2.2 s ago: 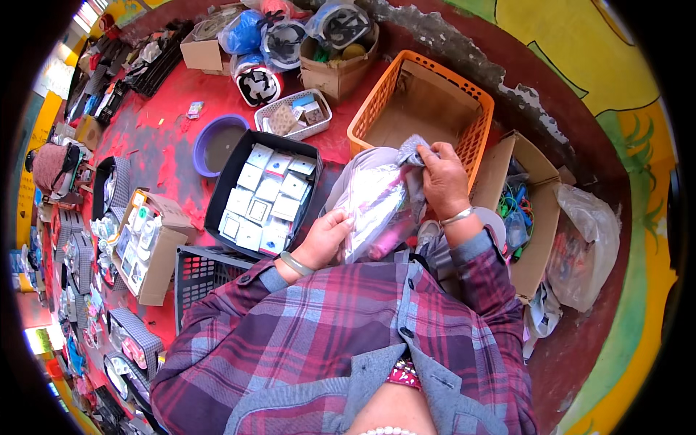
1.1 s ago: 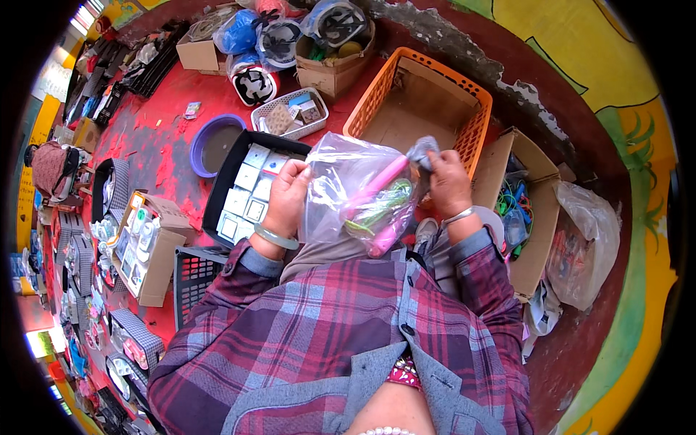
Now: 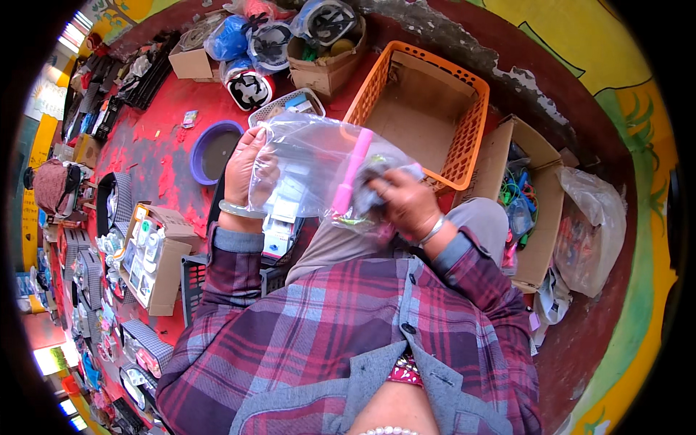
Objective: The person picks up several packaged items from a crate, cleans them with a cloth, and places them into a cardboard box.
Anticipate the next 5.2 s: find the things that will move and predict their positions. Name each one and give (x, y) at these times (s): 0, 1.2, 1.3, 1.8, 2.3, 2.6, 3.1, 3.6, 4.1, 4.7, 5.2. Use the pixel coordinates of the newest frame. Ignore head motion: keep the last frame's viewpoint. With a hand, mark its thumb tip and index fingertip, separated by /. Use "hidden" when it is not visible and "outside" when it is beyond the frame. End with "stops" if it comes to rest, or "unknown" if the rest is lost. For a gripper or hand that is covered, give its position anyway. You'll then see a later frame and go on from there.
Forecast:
clear plastic bag with pink-handled jump rope: (326, 174) (308, 168) (308, 169) (312, 162) (309, 155) (275, 100) (443, 152) (358, 217) (315, 190) (319, 187) (299, 191)
gray cleaning cloth: (375, 187) (357, 198) (376, 191) (314, 231) (397, 225) (413, 218) (497, 214) (401, 217) (376, 220) (395, 182) (326, 165)
left hand: (256, 131)/(262, 129) (224, 134)/(234, 126) (220, 135)/(231, 127) (234, 130)/(246, 122) (231, 115)/(242, 109) (287, 2)/outside (374, 157)/(393, 163) (294, 219)/(313, 219) (239, 156)/(249, 166) (257, 157)/(271, 167) (256, 146)/(272, 167)
right hand: (388, 197)/(375, 182) (368, 215)/(354, 209) (395, 209)/(381, 202) (335, 237)/(319, 233) (418, 223)/(401, 224) (444, 212)/(420, 211) (512, 197)/(502, 200) (420, 212)/(397, 187) (393, 215)/(374, 204) (415, 167)/(391, 162) (332, 188)/(329, 188)

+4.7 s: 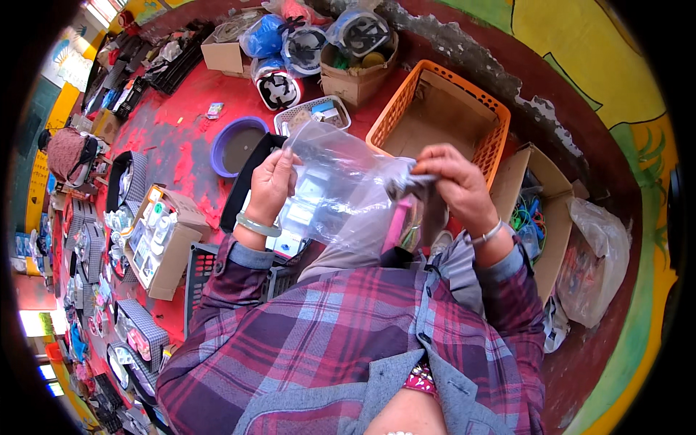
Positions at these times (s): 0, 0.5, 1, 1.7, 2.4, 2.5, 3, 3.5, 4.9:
clear plastic bag with pink-handled jump rope: (346, 190) (327, 191) (338, 202) (348, 189) (428, 130) (438, 154) (468, 139) (368, 176) (361, 195)
gray cleaning cloth: (419, 194) (354, 170) (351, 142) (415, 141) (380, 216) (440, 235) (528, 184) (369, 168) (399, 163)
left hand: (288, 154)/(300, 166) (294, 141)/(306, 164) (299, 129)/(325, 130) (299, 112)/(341, 109) (380, 44)/(432, 60) (428, 41)/(478, 64) (443, 44)/(487, 50) (302, 141)/(324, 135) (299, 151)/(319, 143)
right hand: (439, 182)/(418, 174) (356, 193)/(354, 193) (359, 172)/(361, 166) (439, 157)/(424, 157) (401, 222)/(393, 222) (462, 219)/(447, 217) (568, 176)/(560, 163) (377, 199)/(363, 179) (401, 187)/(396, 165)

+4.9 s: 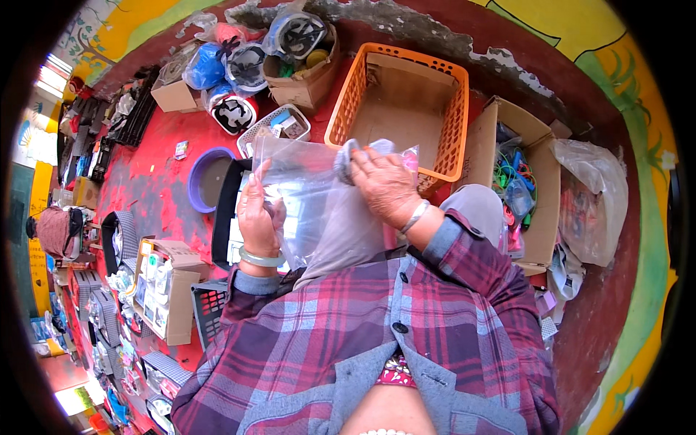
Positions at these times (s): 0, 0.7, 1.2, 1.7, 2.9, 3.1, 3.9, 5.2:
clear plastic bag with pink-handled jump rope: (324, 201) (311, 204) (317, 209) (311, 209) (315, 207) (324, 217) (338, 240) (371, 217)
gray cleaning cloth: (357, 158) (374, 144) (378, 234) (380, 189) (404, 105) (373, 128) (351, 203) (413, 219)
left hand: (251, 178)/(270, 163) (223, 192)/(240, 182) (224, 195)/(241, 182) (223, 197)/(239, 185) (259, 170)/(279, 148) (291, 172)/(312, 145) (344, 203)/(359, 198) (342, 225)/(344, 222)
right hand: (365, 181)/(354, 160) (399, 184)/(386, 168) (403, 248)/(402, 251) (395, 197)/(379, 188) (450, 91)/(407, 83) (407, 114)/(378, 85) (356, 207)/(323, 163) (414, 217)/(420, 204)

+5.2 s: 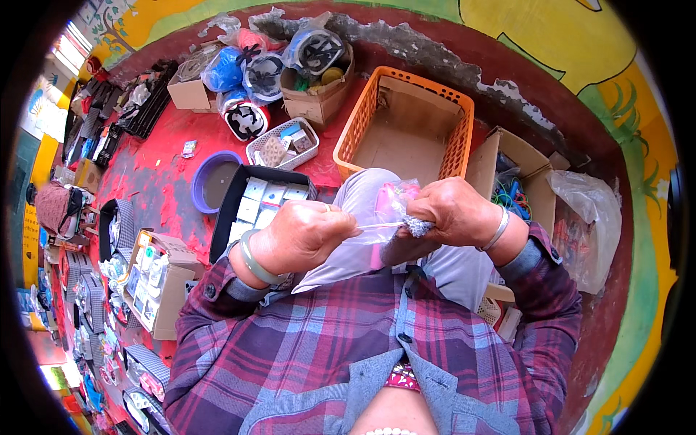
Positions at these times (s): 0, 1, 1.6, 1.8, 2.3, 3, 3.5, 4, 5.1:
clear plastic bag with pink-handled jump rope: (375, 228) (375, 208) (414, 222) (433, 216) (411, 233) (445, 221) (456, 202) (382, 150) (320, 210)
gray cleaning cloth: (413, 234) (415, 175) (474, 141) (478, 126) (442, 188) (466, 171) (506, 184) (413, 197) (364, 156)
left hand: (348, 233)/(351, 230) (338, 174)/(357, 155) (397, 187)/(400, 175) (430, 175)/(434, 166) (427, 178)/(431, 169) (438, 162)/(443, 156) (437, 140)/(439, 140) (346, 124)/(350, 120) (259, 193)/(284, 180)
right hand: (414, 232)/(421, 220) (468, 143)/(418, 139) (512, 94)/(477, 97) (506, 101)/(478, 82) (433, 209)/(437, 129) (456, 185)/(459, 181) (498, 191)/(497, 197) (398, 210)/(405, 199) (351, 178)/(344, 150)

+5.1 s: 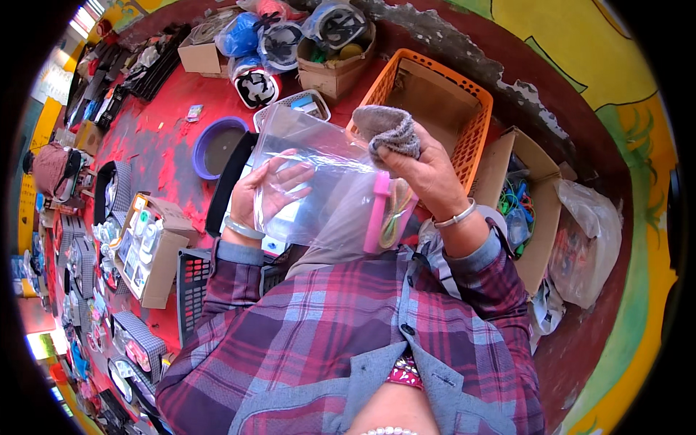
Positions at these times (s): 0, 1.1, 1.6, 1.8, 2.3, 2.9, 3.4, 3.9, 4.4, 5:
gray cleaning cloth: (388, 133) (323, 199) (367, 245) (359, 194) (386, 166) (435, 165) (407, 164) (385, 204) (444, 184) (429, 238)
left hand: (266, 161)/(294, 150) (267, 159)/(291, 144) (260, 161)/(283, 146) (254, 159)/(278, 143) (246, 161)/(269, 144) (244, 162)/(267, 145) (247, 165)/(267, 149) (242, 168)/(260, 151) (243, 172)/(261, 155) (252, 151)/(280, 131)
right hand: (371, 154)/(367, 124) (331, 214)/(316, 207) (375, 242)/(358, 239) (381, 211)/(364, 204) (391, 191)/(376, 176) (434, 178)/(420, 163) (414, 185)/(407, 161) (399, 235)/(381, 220) (450, 192)/(437, 166) (436, 234)/(423, 226)

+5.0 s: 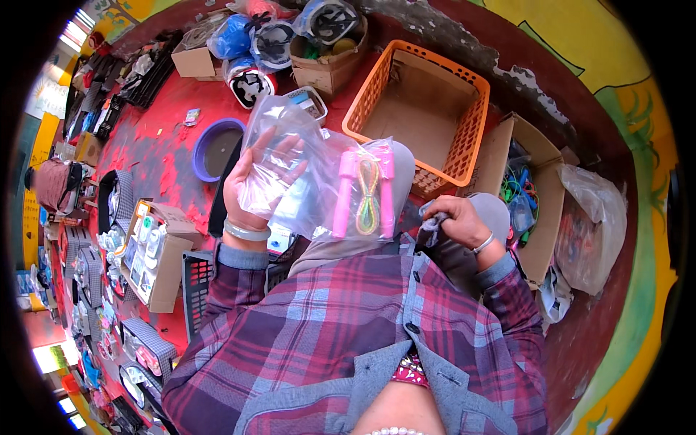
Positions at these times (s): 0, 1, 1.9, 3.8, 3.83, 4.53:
clear plastic bag with pink-handled jump rope: (321, 176) (382, 121) (441, 129) (355, 192) (355, 194) (360, 199)
gray cleaning cloth: (431, 228) (430, 230) (474, 226) (383, 142) (379, 157) (378, 131)
left hand: (248, 149)/(275, 128) (311, 35)/(380, 37) (301, 56)/(314, 38) (338, 186)/(345, 174) (339, 186)/(346, 175) (349, 193)/(355, 180)
right hand: (438, 224)/(425, 216) (439, 197)/(423, 171) (492, 194)/(479, 160) (400, 154)/(393, 134) (388, 165)/(379, 145) (390, 150)/(383, 140)

